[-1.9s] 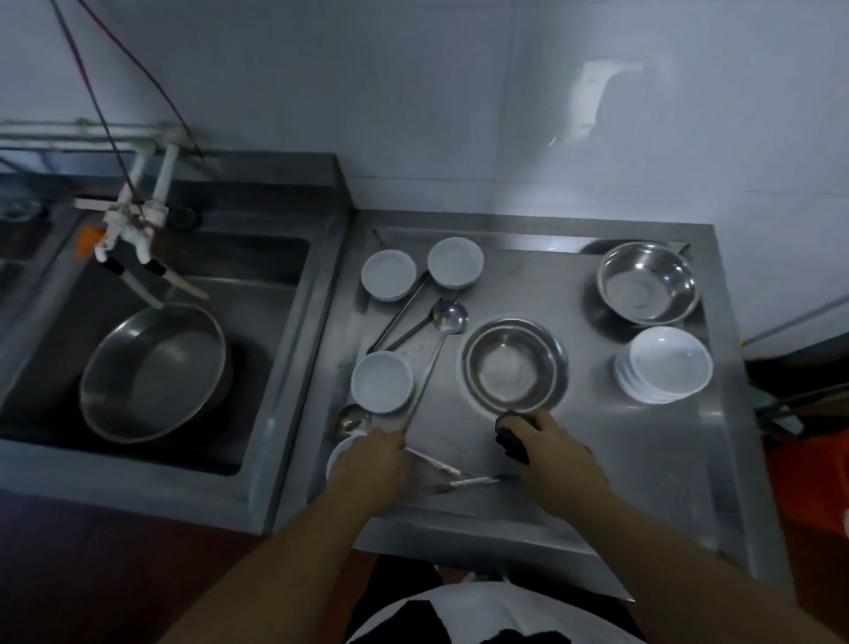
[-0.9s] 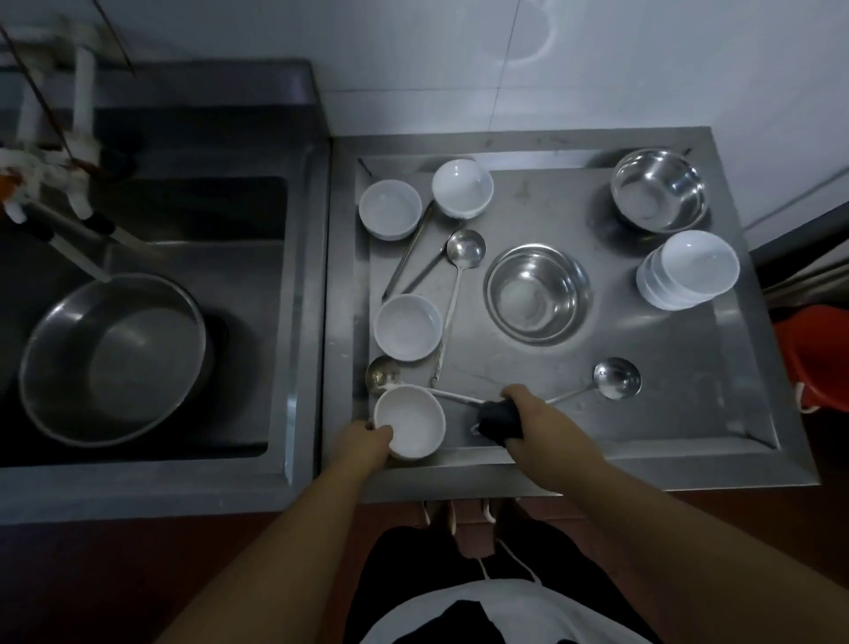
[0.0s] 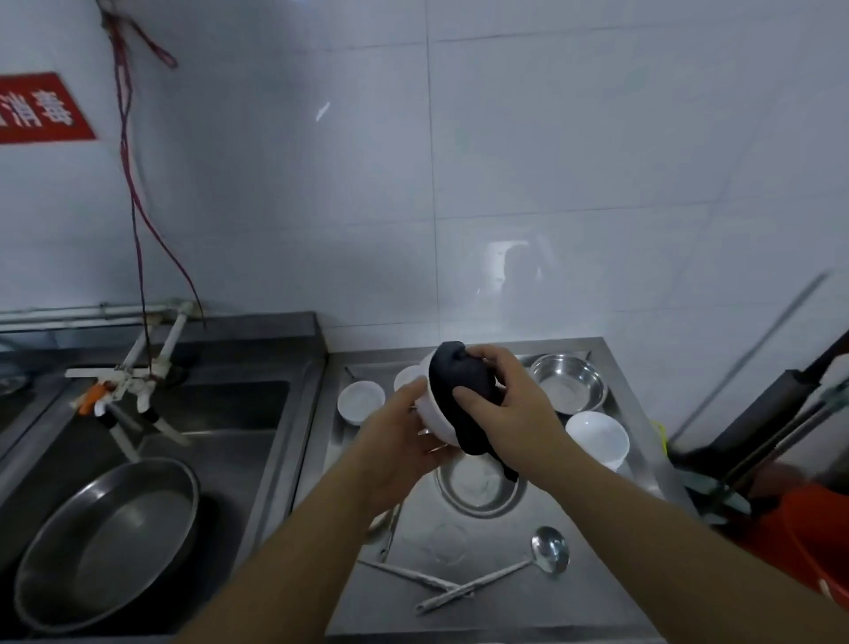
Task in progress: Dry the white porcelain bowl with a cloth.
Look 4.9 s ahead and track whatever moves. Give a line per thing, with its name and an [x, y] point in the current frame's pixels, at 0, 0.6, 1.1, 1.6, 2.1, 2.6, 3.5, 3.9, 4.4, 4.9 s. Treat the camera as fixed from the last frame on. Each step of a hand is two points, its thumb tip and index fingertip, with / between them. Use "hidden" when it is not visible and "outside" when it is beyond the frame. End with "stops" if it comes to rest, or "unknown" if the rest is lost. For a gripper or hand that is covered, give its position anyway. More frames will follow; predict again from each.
dark purple cloth: [464, 392] [480, 372] [519, 453] [469, 381] [509, 448] [458, 385] [488, 411] [485, 408] [479, 335] [443, 308]
white porcelain bowl: [438, 401] [470, 400] [461, 405] [444, 405] [448, 397] [442, 383] [451, 365] [445, 350] [428, 362] [449, 381]
left hand: [431, 384]/[449, 393] [453, 348]/[486, 360] [476, 373]/[472, 374] [444, 369]/[462, 368] [432, 366]/[465, 381] [425, 342]/[465, 358] [467, 360]/[444, 318] [408, 361]/[438, 368] [427, 351]/[430, 341] [447, 379]/[459, 351]
right hand: [457, 389]/[464, 351] [480, 387]/[448, 356] [465, 388]/[462, 418] [459, 356]/[457, 353] [457, 397]/[450, 410] [459, 380]/[435, 359] [465, 321]/[438, 346] [484, 324]/[452, 340] [492, 303]/[496, 291] [439, 312]/[435, 293]

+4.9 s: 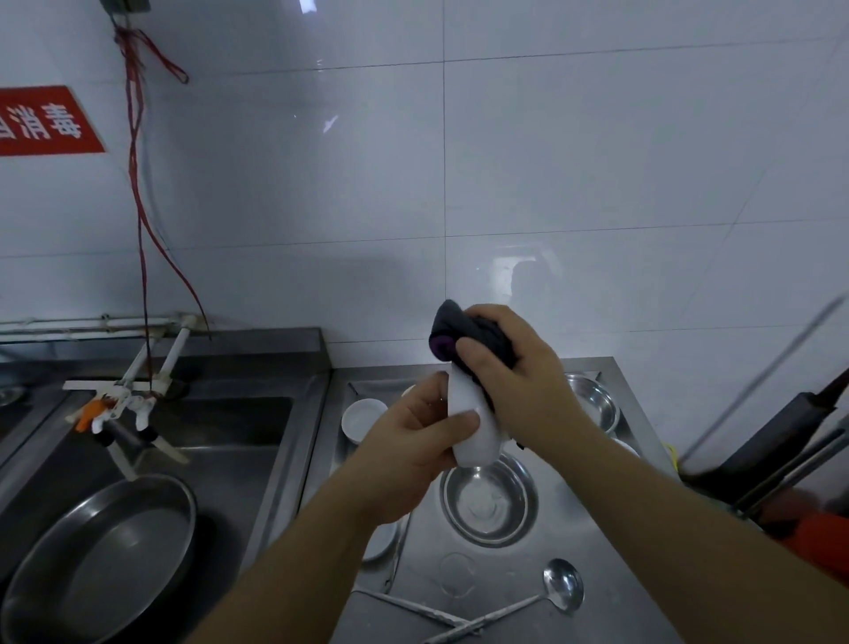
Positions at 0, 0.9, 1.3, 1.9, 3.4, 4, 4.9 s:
dark purple cloth: [467, 339] [471, 437] [461, 428] [438, 436] [663, 579] [703, 582] [700, 545]
white porcelain bowl: [471, 416] [463, 376] [431, 392] [404, 388] [601, 545] [645, 561] [629, 562]
left hand: [469, 414]/[481, 382] [456, 411]/[470, 404] [408, 395]/[423, 384] [410, 440]/[405, 437] [563, 524]/[573, 518] [609, 544]/[613, 542] [587, 549]/[575, 532]
right hand: [463, 344]/[458, 323] [480, 349]/[463, 374] [469, 351]/[457, 357] [459, 373]/[440, 381] [633, 538]/[652, 531] [682, 560]/[698, 551] [695, 561]/[702, 540]

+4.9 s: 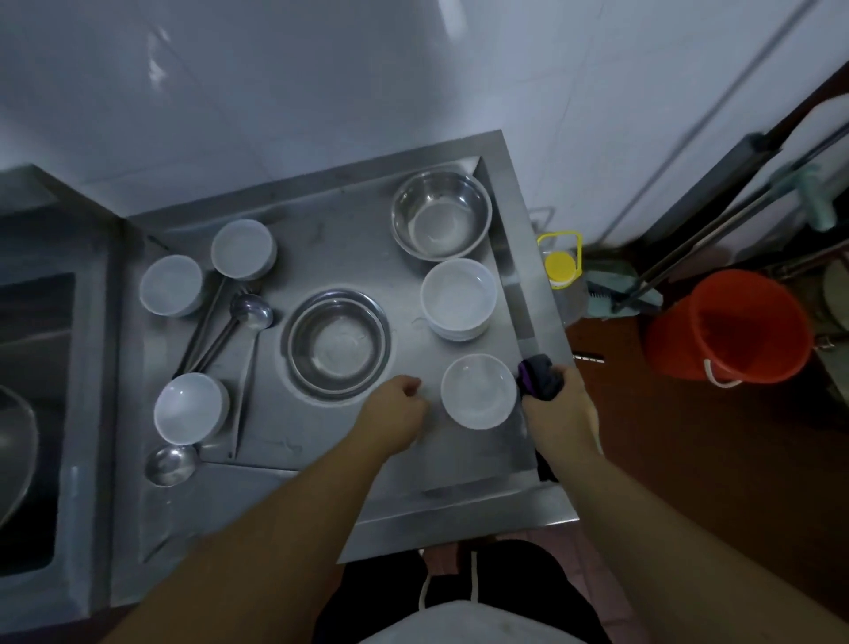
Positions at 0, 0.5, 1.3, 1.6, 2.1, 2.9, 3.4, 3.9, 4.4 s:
dark purple cloth: [539, 380] [375, 409] [238, 424] [239, 424] [202, 424] [52, 404] outside outside outside
white porcelain bowl: [191, 408] [191, 408] [191, 408] [205, 406] [175, 395] [50, 390] outside outside outside
left hand: [418, 401]/[416, 380] [274, 454]/[280, 427] [162, 423]/[165, 420] [170, 413]/[180, 405] [143, 404]/[154, 396] outside/[90, 340] outside/[1, 339] outside outside
right hand: [530, 397]/[541, 375] [379, 432]/[373, 408] [242, 450]/[245, 418] [234, 451]/[244, 416] [200, 381]/[210, 377] [8, 353]/outside outside outside outside

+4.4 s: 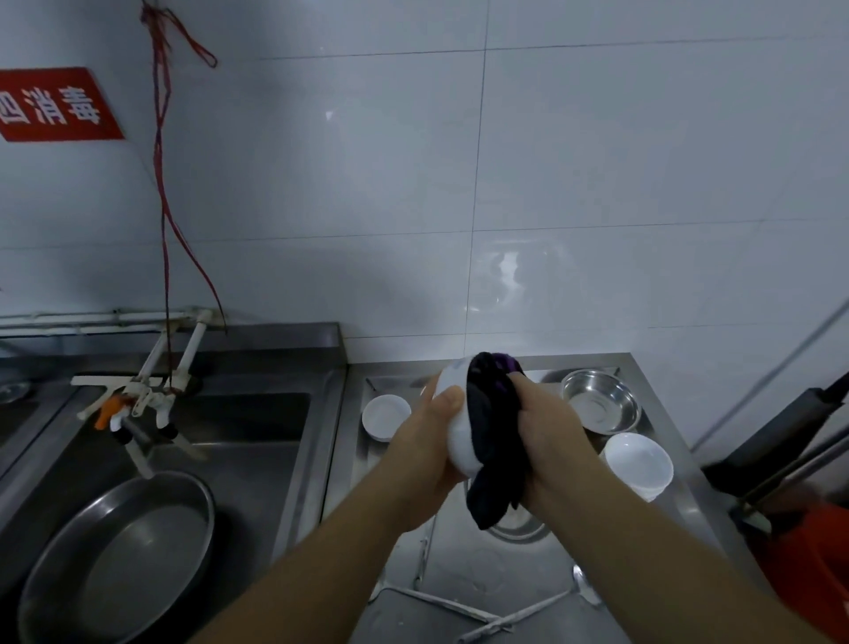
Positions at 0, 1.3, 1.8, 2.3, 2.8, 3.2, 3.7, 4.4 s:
dark purple cloth: [494, 436] [537, 458] [532, 446] [513, 470] [480, 381] [505, 345] [532, 385] [529, 393]
white porcelain bowl: [458, 417] [474, 413] [489, 387] [467, 369] [481, 441] [497, 414] [497, 397] [500, 383]
left hand: [478, 391]/[482, 378] [497, 416]/[483, 350] [434, 377]/[462, 417] [426, 371]/[450, 363] [469, 396]/[480, 382] [478, 410]/[493, 395] [482, 381]/[494, 361] [489, 393]/[501, 365]
right hand: [488, 374]/[463, 392] [504, 383]/[486, 414] [527, 358]/[492, 372] [516, 378]/[476, 403] [484, 400]/[472, 365] [509, 325]/[491, 323] [529, 335]/[508, 342] [529, 347]/[502, 358]

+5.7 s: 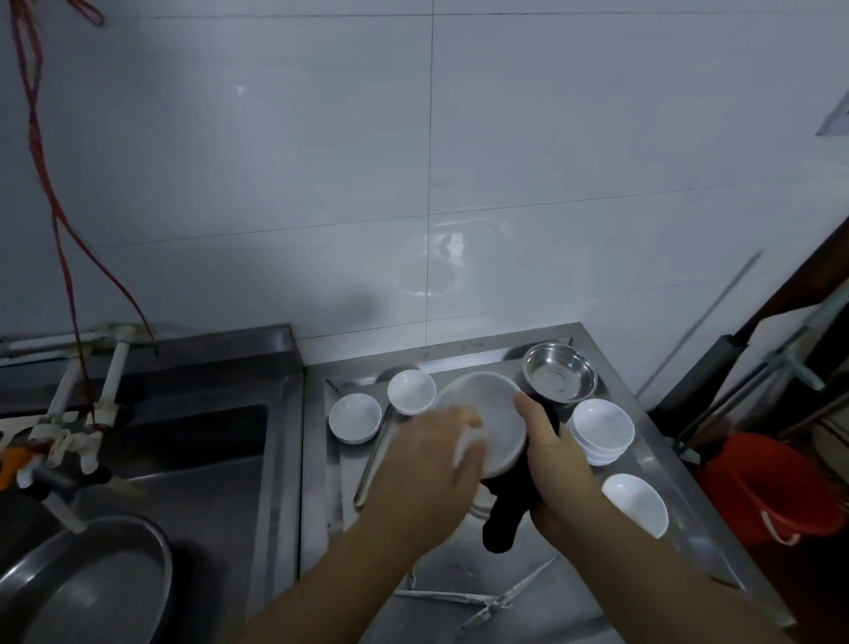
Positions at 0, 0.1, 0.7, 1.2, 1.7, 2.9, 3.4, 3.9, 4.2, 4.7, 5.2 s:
dark purple cloth: [512, 498] [513, 507] [575, 502] [690, 482] [737, 505] [706, 481] [618, 454] [477, 466] [431, 477] [422, 464] [440, 471]
white porcelain bowl: [482, 422] [480, 431] [518, 462] [631, 468] [682, 499] [637, 491] stops
left hand: [482, 437]/[483, 417] [436, 413]/[435, 391] [470, 452]/[480, 431] [587, 461]/[589, 452] [640, 490]/[641, 487] [605, 493]/[594, 490] [549, 480]/[541, 477] [404, 508]/[400, 497] [354, 510]/[357, 507] [349, 434]/[344, 451] [339, 441]/[336, 447]
right hand: [513, 395]/[503, 402] [518, 402]/[505, 408] [558, 448]/[564, 443] [662, 461]/[673, 445] [714, 502]/[728, 472] [692, 488]/[700, 461] [622, 475]/[620, 457] [483, 479]/[476, 459] [440, 490]/[430, 466] [428, 476]/[423, 454] [430, 471]/[435, 456]

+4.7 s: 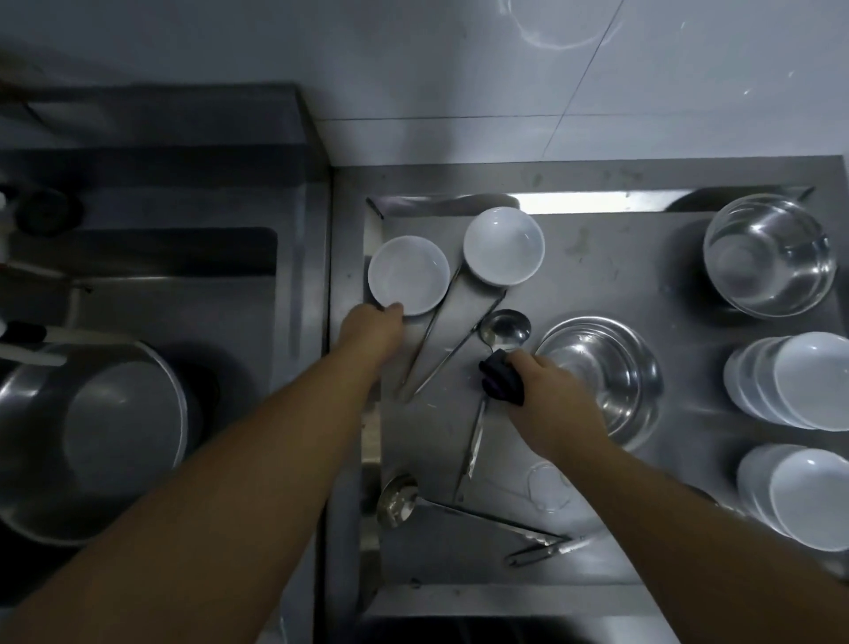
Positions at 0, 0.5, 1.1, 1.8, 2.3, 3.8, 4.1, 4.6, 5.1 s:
dark purple cloth: [501, 377] [532, 408] [644, 490] hidden hidden hidden outside hidden hidden
white porcelain bowl: [409, 275] [392, 293] [487, 424] outside hidden hidden outside hidden hidden
left hand: [396, 302]/[388, 319] [381, 315]/[377, 316] [473, 457]/[464, 430] unknown
right hand: [509, 397]/[505, 362] [517, 404]/[529, 382] [670, 416]/[634, 398] unknown

